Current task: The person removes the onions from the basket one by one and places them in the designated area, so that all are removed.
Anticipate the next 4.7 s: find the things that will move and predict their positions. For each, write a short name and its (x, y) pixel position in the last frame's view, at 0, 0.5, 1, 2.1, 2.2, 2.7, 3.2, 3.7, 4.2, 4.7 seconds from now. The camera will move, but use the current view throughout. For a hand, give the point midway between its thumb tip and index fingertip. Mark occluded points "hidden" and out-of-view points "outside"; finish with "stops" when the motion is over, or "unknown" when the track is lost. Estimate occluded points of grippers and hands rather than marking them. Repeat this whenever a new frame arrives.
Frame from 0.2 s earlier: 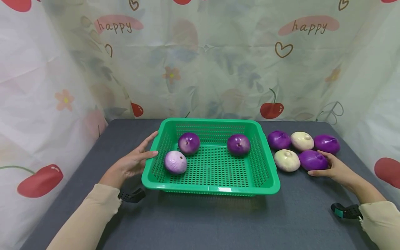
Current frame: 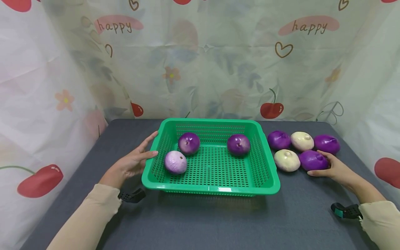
purple and cream onion: (238, 145) (238, 145) (238, 145) (238, 145) (238, 145) (235, 147) (226, 157) (223, 141) (242, 122) (273, 118)
right hand: (309, 159) (310, 157) (310, 132) (231, 119) (230, 122) (224, 138) (222, 156) (219, 140) (237, 123) (269, 118)

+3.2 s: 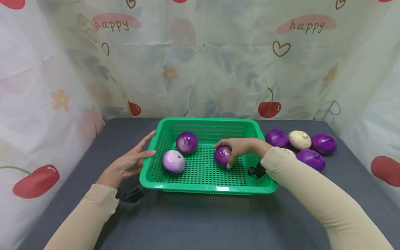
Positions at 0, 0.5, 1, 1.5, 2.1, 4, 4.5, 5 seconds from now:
purple and cream onion: (224, 156) (221, 140) (240, 121) (270, 117) (314, 122) (339, 163) hidden hidden
right hand: (220, 155) (217, 139) (235, 122) (267, 117) (313, 123) (334, 162) unknown

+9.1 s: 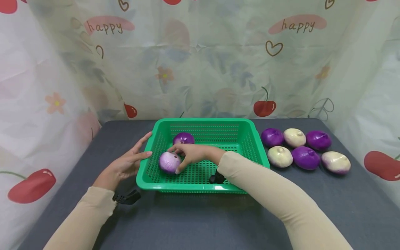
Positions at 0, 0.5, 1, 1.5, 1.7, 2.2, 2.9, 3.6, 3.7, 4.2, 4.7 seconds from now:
purple onion with pale lilac base: (170, 162) (169, 169) (173, 166) (202, 127) (223, 112) (273, 111) (295, 149) (289, 176) (289, 179) stops
right hand: (173, 161) (170, 170) (173, 168) (195, 130) (216, 115) (265, 109) (288, 145) (285, 172) (284, 174) stops

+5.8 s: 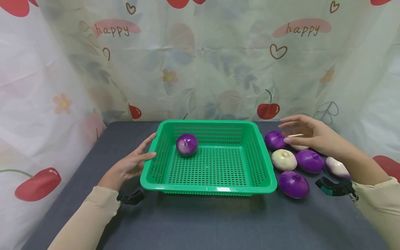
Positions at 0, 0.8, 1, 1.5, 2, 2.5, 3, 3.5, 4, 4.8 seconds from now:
purple and cream onion: (187, 144) (187, 144) (187, 144) (185, 146) (188, 147) (178, 161) (177, 166) (194, 143) (228, 133) (273, 148)
right hand: (279, 132) (197, 125) (188, 130) (182, 143) (189, 146) (180, 158) (178, 162) (193, 143) (224, 131) (269, 145)

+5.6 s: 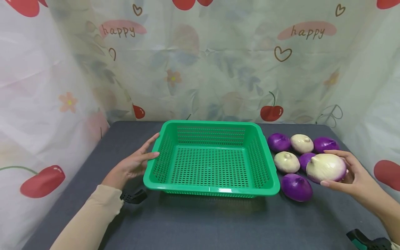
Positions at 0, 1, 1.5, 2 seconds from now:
purple and cream onion: (326, 169) (330, 192) (328, 191) hidden
right hand: (318, 165) (330, 188) (327, 187) unknown

